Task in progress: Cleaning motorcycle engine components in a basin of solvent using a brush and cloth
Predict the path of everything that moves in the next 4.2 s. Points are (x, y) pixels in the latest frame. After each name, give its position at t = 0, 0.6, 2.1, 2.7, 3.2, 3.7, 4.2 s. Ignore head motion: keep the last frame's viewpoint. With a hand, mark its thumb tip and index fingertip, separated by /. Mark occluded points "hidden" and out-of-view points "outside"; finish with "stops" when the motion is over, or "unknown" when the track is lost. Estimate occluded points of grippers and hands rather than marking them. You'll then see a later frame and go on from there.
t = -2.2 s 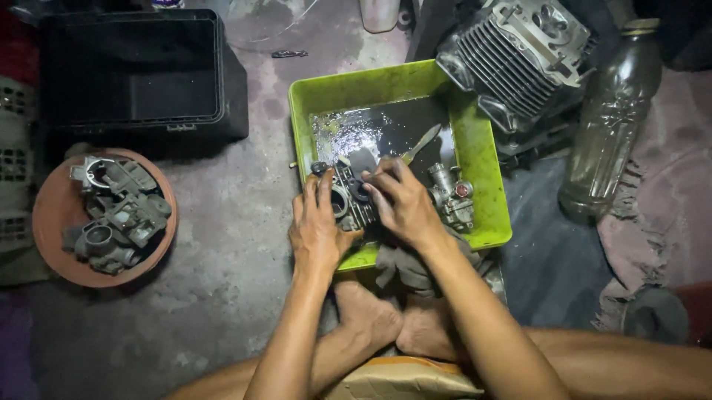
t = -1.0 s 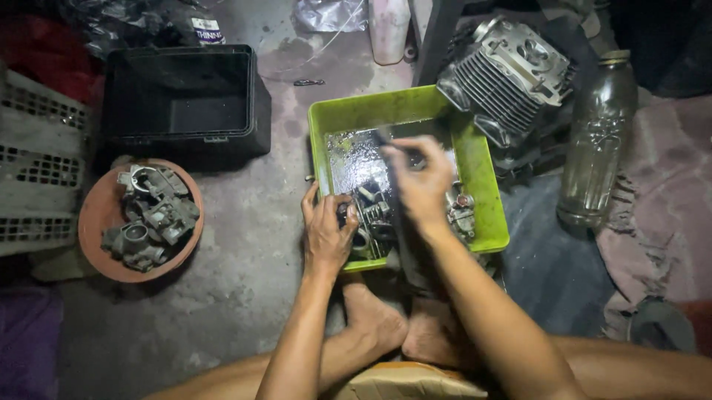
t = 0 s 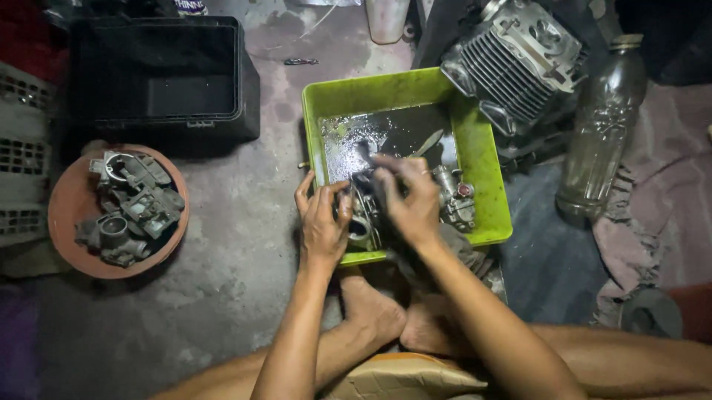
grey cloth rag: (408, 260) (378, 204) (417, 261) (398, 212) (437, 247) (463, 247) (402, 218)
small finned cylinder head: (363, 211) (368, 219) (374, 211) (373, 212) (385, 213) (377, 196) (389, 190)
left hand: (347, 198)/(344, 190) (357, 197)/(351, 185) (348, 190)/(341, 180) (351, 191)/(343, 188) (397, 246)/(385, 170) (386, 220)/(366, 159) (382, 193)/(382, 188)
right hand: (380, 173)/(375, 164) (393, 248)/(382, 217) (404, 230)/(404, 216) (404, 246)/(392, 238) (463, 208)/(452, 203) (406, 198)/(401, 191) (401, 227)/(405, 202)

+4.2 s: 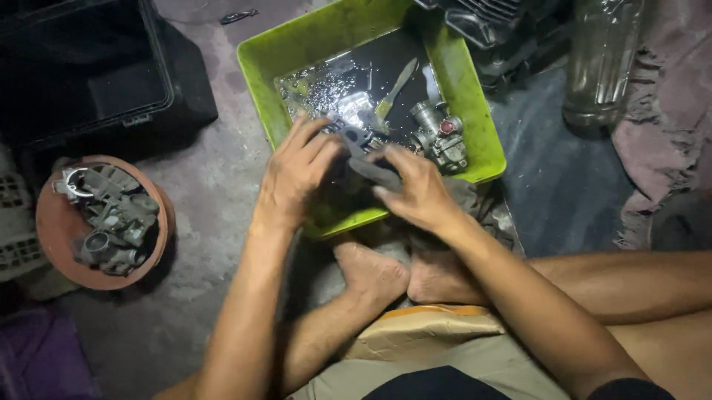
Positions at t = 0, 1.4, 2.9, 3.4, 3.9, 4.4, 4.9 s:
grey cloth rag: (373, 178) (363, 187) (409, 235) (397, 233) (391, 233) (377, 227) (369, 224)
green-handled toothbrush: hidden hidden hidden (407, 172) (431, 160) (388, 203) (376, 199)
left hand: (342, 154)/(341, 149) (341, 171)/(349, 166) (347, 185)/(339, 162) (344, 184)/(336, 161) (335, 182)/(332, 158) (339, 181)/(332, 163) (338, 193)/(312, 118)
right hand: (374, 187)/(371, 159) (377, 192)/(372, 166) (422, 173)/(418, 172) (420, 167)/(424, 160) (465, 188)/(469, 173) (406, 231)/(394, 197) (387, 230)/(380, 216)

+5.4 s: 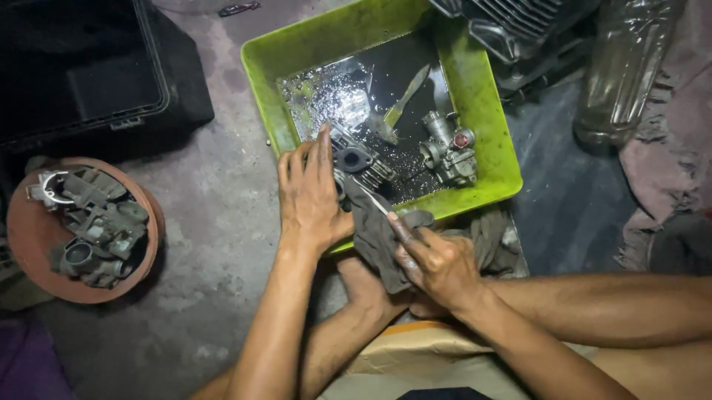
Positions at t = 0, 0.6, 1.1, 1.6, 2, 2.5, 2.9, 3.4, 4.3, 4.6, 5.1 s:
green-handled toothbrush: (390, 217) (394, 218) (378, 211) (378, 206) (400, 223) (378, 209) (380, 212) (390, 220) (382, 220) (390, 225) (370, 213)
left hand: (362, 194)/(327, 128) (361, 197)/(328, 135) (360, 201)/(328, 130) (356, 194)/(327, 128) (354, 194)/(325, 129) (336, 201)/(326, 132) (330, 204)/(327, 133) (333, 200)/(328, 135) stops
right hand: (395, 247)/(405, 251) (397, 249)/(405, 250) (380, 241)/(378, 229) (381, 239)/(381, 228) (405, 251)/(403, 245) (379, 238)/(383, 227) (381, 246)/(382, 233) (396, 252)/(396, 239) (383, 256)/(385, 240) (392, 259)/(396, 248) (375, 248)/(372, 227)

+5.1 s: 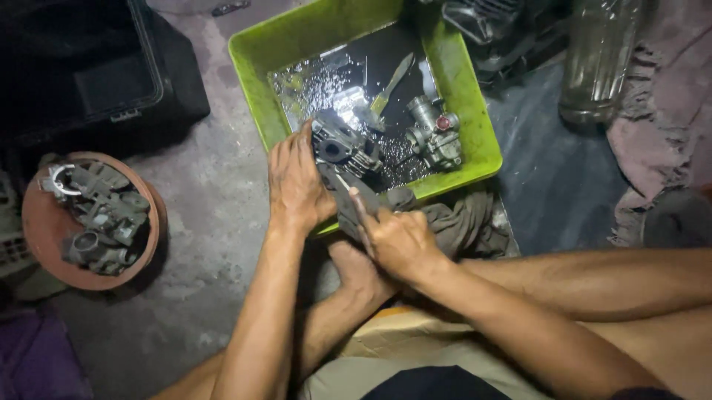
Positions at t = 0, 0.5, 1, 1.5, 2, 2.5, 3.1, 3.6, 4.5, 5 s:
grey cloth rag: (358, 217) (357, 217) (373, 230) (387, 232) (382, 233) (377, 232) (356, 199) (337, 180) (331, 164) (369, 189)
small finned cylinder head: (339, 156) (341, 156) (343, 159) (334, 162) (330, 173) (333, 167) (327, 166) (315, 166) (324, 169) (329, 170)
green-handled toothbrush: (354, 193) (357, 194) (389, 219) (409, 232) (411, 232) (398, 226) (380, 160) (350, 198) (340, 177) (351, 183)
left hand: (322, 186)/(310, 121) (336, 188)/(312, 124) (334, 193)/(312, 123) (344, 207)/(314, 122) (312, 204)/(300, 143) (343, 202)/(302, 140) (341, 198)/(304, 134) (325, 170)/(315, 170) (343, 206)/(315, 174) (346, 200)/(308, 139)
right hand: (360, 227)/(357, 207) (363, 230)/(370, 223) (394, 247)/(390, 229) (412, 255)/(407, 237) (415, 249)/(413, 236) (411, 246)/(402, 230) (374, 184)/(370, 171) (363, 212)/(362, 200) (353, 213)/(345, 192) (390, 246)/(373, 212)

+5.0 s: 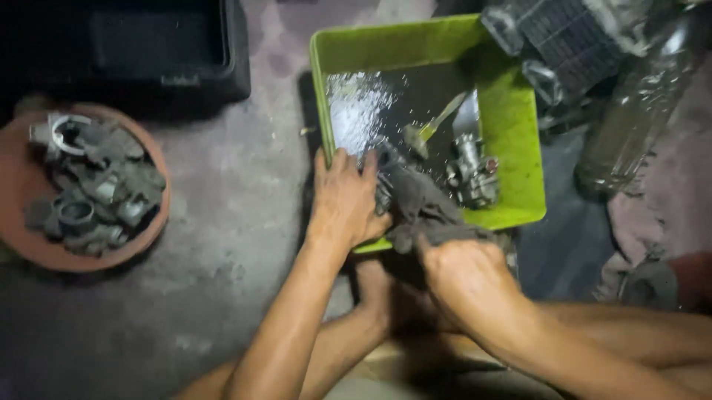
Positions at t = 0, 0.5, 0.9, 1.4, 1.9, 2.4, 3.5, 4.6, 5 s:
grey cloth rag: (423, 211) (433, 221) (436, 218) (421, 227) (414, 218) (407, 202) (427, 227) (417, 202) (407, 197)
green-handled toothbrush: (415, 203) (419, 210) (423, 225) (412, 218) (402, 147) (427, 199) (447, 216) (441, 154) (426, 195)
left hand: (392, 217)/(370, 149) (396, 219)/(370, 149) (394, 220)/(373, 154) (392, 219)/(372, 153) (384, 218)/(370, 154) (384, 219)/(371, 152) (398, 216)/(366, 151) (376, 209)/(370, 153) (369, 212)/(371, 151)
right hand: (437, 272)/(422, 234) (451, 264)/(428, 214) (439, 255)/(430, 259) (425, 237)/(427, 209) (402, 157)/(409, 125) (460, 235)/(434, 213) (467, 247)/(466, 217) (446, 176)/(456, 163) (445, 242)/(428, 210)

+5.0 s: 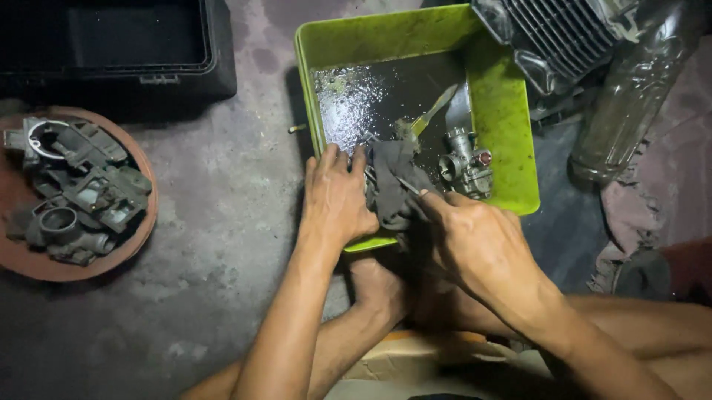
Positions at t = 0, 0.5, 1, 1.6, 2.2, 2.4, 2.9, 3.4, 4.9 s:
grey cloth rag: (398, 194) (392, 185) (393, 189) (424, 222) (420, 221) (443, 217) (405, 190) (431, 227) (423, 214)
small finned cylinder head: (370, 184) (371, 183) (371, 184) (385, 174) (384, 173) (384, 174) (375, 183) (382, 174) (370, 192)
green-handled toothbrush: (417, 192) (399, 179) (413, 197) (429, 217) (436, 182) (464, 177) (393, 187) (439, 178) (426, 185)
left hand: (361, 211)/(360, 148) (364, 207)/(360, 148) (369, 209)/(360, 154) (385, 210)/(363, 150) (386, 208)/(363, 148) (385, 208)/(362, 148) (385, 210)/(361, 149) (388, 207)/(362, 148) (388, 213)/(357, 169)
right hand: (438, 239)/(420, 207) (420, 208)/(408, 203) (414, 197)/(417, 211) (451, 265)/(441, 228) (433, 206)/(438, 195) (440, 187)/(450, 173) (412, 206)/(401, 171) (444, 207)/(434, 192) (444, 199)/(430, 173)

